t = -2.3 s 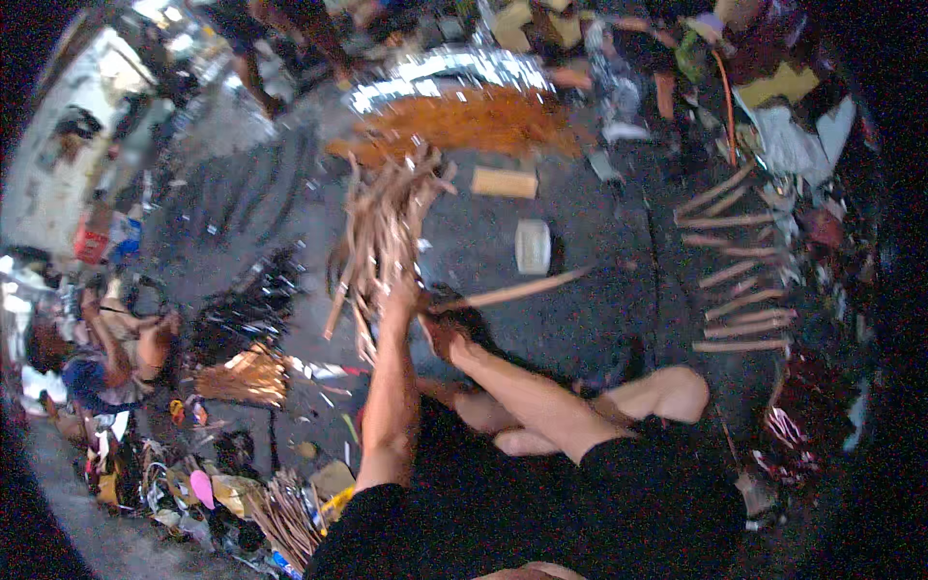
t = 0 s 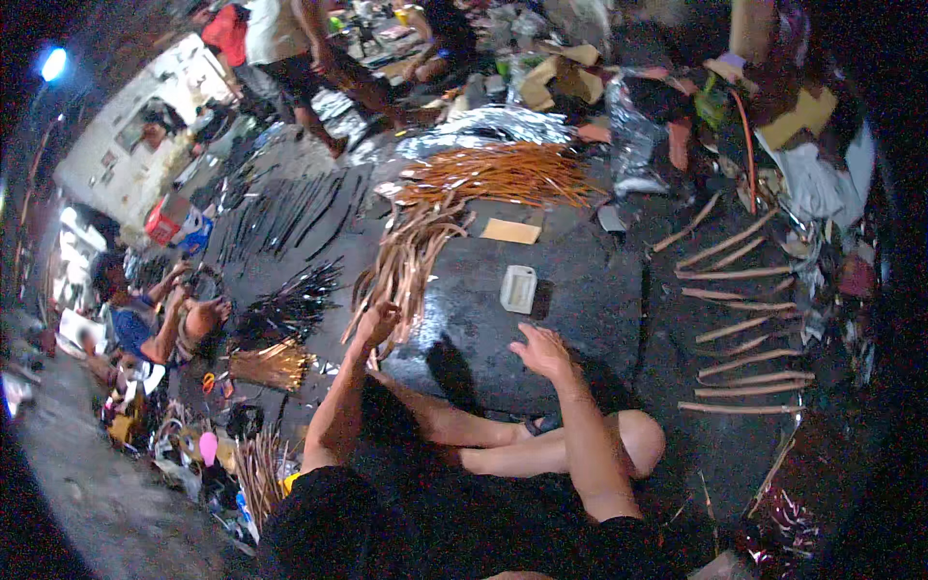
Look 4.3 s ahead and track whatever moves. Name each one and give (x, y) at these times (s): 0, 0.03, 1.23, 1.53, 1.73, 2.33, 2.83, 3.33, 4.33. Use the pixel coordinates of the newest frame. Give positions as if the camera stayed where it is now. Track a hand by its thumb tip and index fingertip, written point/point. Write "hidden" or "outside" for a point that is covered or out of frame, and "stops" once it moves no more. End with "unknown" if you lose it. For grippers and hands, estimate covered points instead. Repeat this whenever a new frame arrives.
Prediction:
left hand: (400, 311)/(401, 306) (390, 319)/(390, 313) (398, 258)/(402, 246) (401, 318)/(405, 313) (398, 336)/(406, 334) (406, 333)/(408, 334) (400, 226)/(384, 184) (408, 219)/(412, 209) (382, 330)/(395, 330)
right hand: (510, 341)/(521, 318) (512, 346)/(522, 322) (531, 339)/(540, 304) (532, 338)/(541, 303) (525, 343)/(534, 306) (531, 341)/(541, 304) (521, 340)/(528, 305) (529, 341)/(538, 303) (521, 347)/(530, 310)

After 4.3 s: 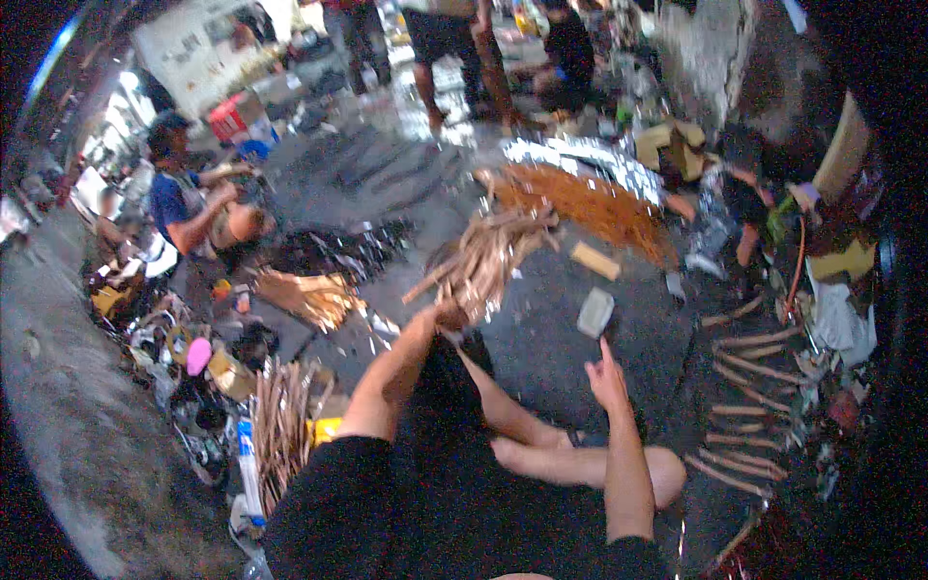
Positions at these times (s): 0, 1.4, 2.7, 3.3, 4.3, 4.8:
tan leather strip: hidden hidden (572, 341) (577, 344) (591, 330) (578, 333)
left hand: (463, 305)/(472, 309) (483, 269)/(480, 270) (526, 321)/(525, 322) (547, 343)/(550, 339) (530, 316)/(529, 320) (542, 331)/(548, 329)
right hand: (589, 366)/(607, 336) (582, 386)/(604, 349) (616, 357)/(610, 341) (581, 328)/(615, 303) (656, 343)/(656, 331) (581, 315)/(603, 298)

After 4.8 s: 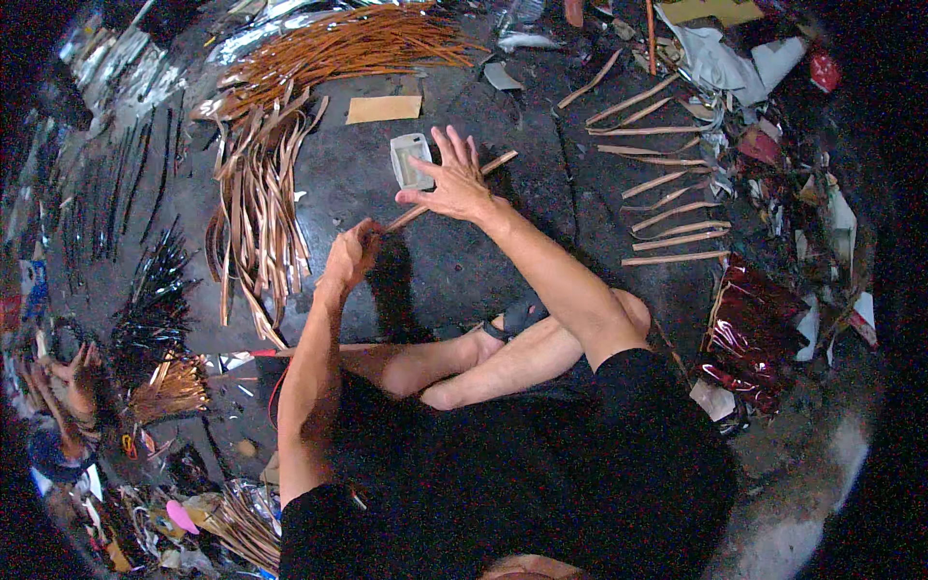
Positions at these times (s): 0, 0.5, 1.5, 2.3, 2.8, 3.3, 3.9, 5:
tan leather strip: (415, 212) (424, 205) (422, 214) (423, 215) (434, 202) (418, 211) (429, 202) (415, 201)
left hand: (373, 240)/(378, 231) (380, 233)/(386, 225) (376, 239)/(384, 231) (383, 243)/(386, 236) (381, 238)/(380, 229) (373, 245)/(376, 236) (371, 249)/(372, 245) (358, 255)/(354, 250)
right hand: (405, 197)/(418, 154) (423, 172)/(442, 165) (424, 201)/(433, 186) (425, 183)/(427, 169) (475, 204)/(473, 177) (417, 209)/(426, 191) (449, 217)/(450, 193) (464, 259)/(464, 236)

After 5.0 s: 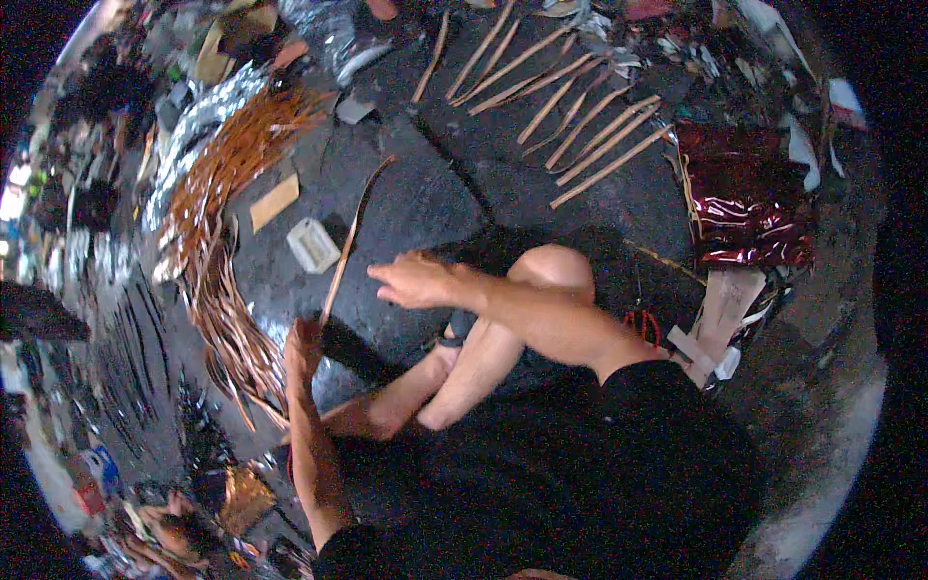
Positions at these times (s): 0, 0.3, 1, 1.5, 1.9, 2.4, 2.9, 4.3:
tan leather strip: (344, 261) (339, 265) (434, 33) (415, 56) (451, 73) stops
left hand: (322, 329)/(318, 326) (321, 330)/(310, 331) outside (443, 58)/(435, 62) (386, 129)/(386, 125) (345, 332)/(330, 312) (297, 347)/(297, 346) (191, 371)/(189, 376)
right hand: (385, 296)/(380, 275) (352, 319)/(347, 299) (330, 344)/(329, 340) (324, 343)/(321, 325) (338, 327)/(329, 316) (359, 279)/(351, 240) (327, 276)/(328, 209) (289, 341)/(273, 282)

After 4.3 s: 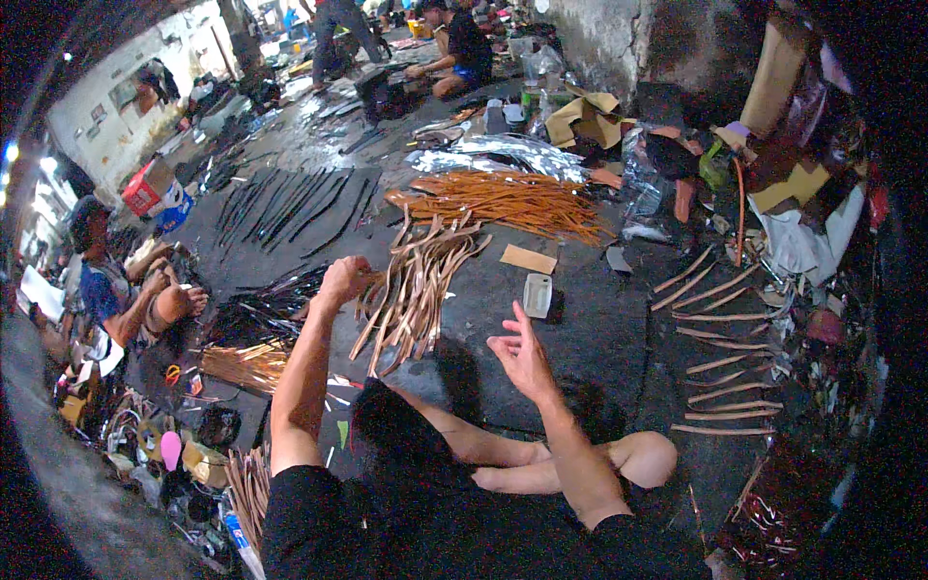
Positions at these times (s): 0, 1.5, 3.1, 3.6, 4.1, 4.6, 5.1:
tan leather strip: hidden (550, 338) (550, 348) (534, 348) (547, 343) (543, 349) (532, 347)
left hand: (381, 274)/(371, 273) (497, 343)/(498, 346) (491, 347)/(502, 344) (501, 348)/(512, 342) (501, 347)/(516, 340) (492, 349)/(492, 346) (500, 351)/(502, 347)
right hand: (492, 342)/(519, 303) (622, 328)/(631, 314) (596, 366)/(602, 347) (527, 321)/(548, 300) (560, 313)/(569, 313) (542, 366)/(547, 346) (540, 321)/(542, 310)

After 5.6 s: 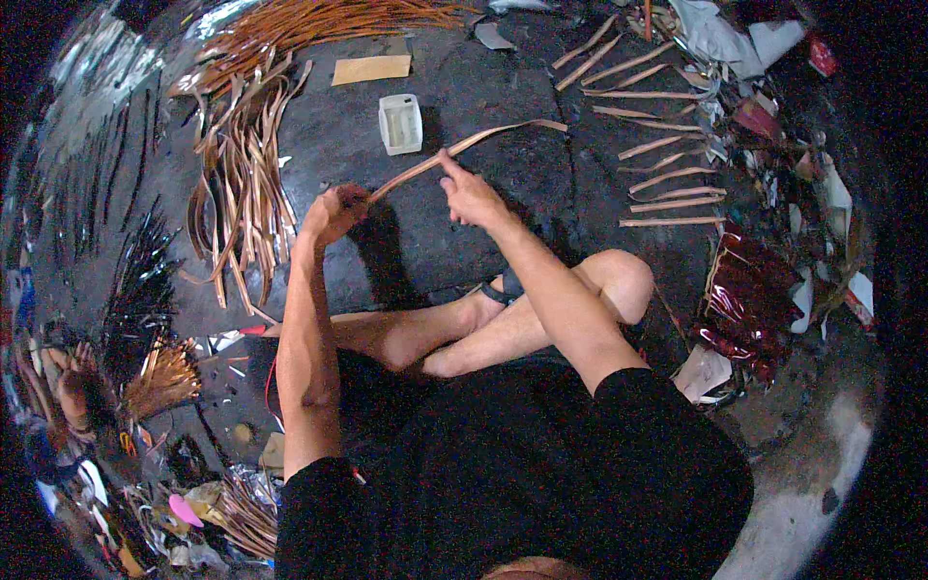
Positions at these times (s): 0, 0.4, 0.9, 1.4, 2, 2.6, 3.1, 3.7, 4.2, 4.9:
tan leather strip: (428, 164) (420, 169) (451, 159) (657, 26) (574, 29) stops
tan leather strip: hidden hidden hidden hidden hidden hidden hidden (112, 88) (374, 230) (415, 180)
left hand: (359, 206)/(361, 201) (323, 208)/(322, 200) (363, 205)/(368, 200) outside (496, 53)/(486, 57) (248, 177)/(234, 182) (215, 168)/(212, 173) (132, 102)/(131, 110) (350, 238)/(354, 243) (372, 201)/(371, 196)
right hand: (440, 184)/(441, 156) (338, 250)/(328, 234) (458, 235)/(455, 206) (428, 205)/(431, 173) (419, 208)/(417, 180) (437, 225)/(436, 192) (441, 218)/(440, 188) (445, 214)/(441, 182) (393, 222)/(378, 196) (386, 156)/(403, 118)

